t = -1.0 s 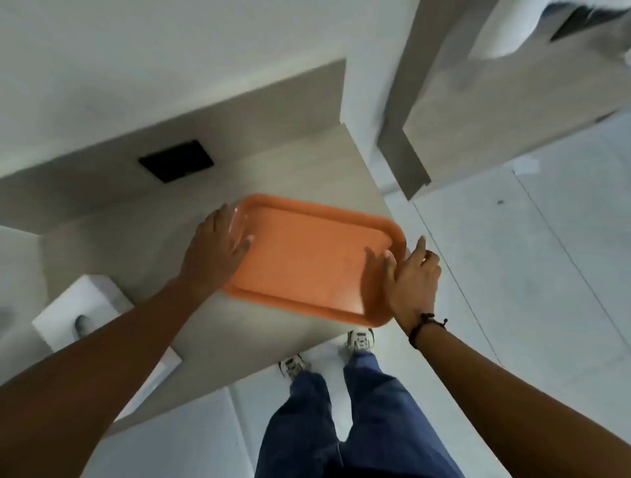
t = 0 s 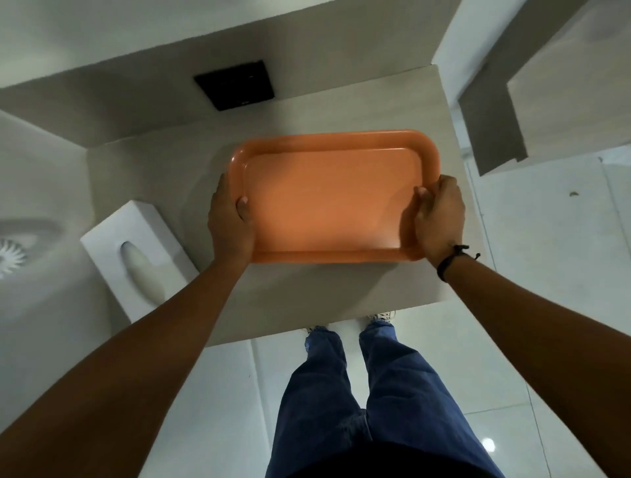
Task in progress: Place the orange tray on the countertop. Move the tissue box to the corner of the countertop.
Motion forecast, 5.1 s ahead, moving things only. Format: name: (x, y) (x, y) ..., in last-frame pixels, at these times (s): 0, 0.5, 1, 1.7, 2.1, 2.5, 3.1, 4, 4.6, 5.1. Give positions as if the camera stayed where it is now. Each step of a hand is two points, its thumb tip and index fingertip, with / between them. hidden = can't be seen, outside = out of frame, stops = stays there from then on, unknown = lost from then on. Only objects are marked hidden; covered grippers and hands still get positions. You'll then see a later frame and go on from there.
orange tray: (333, 197) (314, 194) (311, 193) (301, 158) (299, 149) (294, 152) stops
white tissue box: (141, 264) (141, 264) (141, 264) (141, 264) (141, 264) (141, 264) (140, 270) (118, 197) (109, 199) (107, 190)
left hand: (238, 198)/(220, 176) (225, 204)/(204, 187) (269, 253)/(243, 228) (260, 222)/(231, 197) (260, 212)/(231, 188) (229, 212)/(181, 189) (189, 262)/(114, 262) (161, 206)/(102, 179) (162, 240)/(99, 234) (162, 243)/(99, 235)
right hand: (427, 189)/(431, 188) (396, 174)/(402, 172) (353, 246)/(367, 203) (343, 207)/(363, 166) (343, 198)/(360, 156) (289, 225)/(293, 174) (243, 294)/(222, 254) (241, 293)/(220, 254) (146, 215)/(159, 182) (141, 194)/(151, 171)

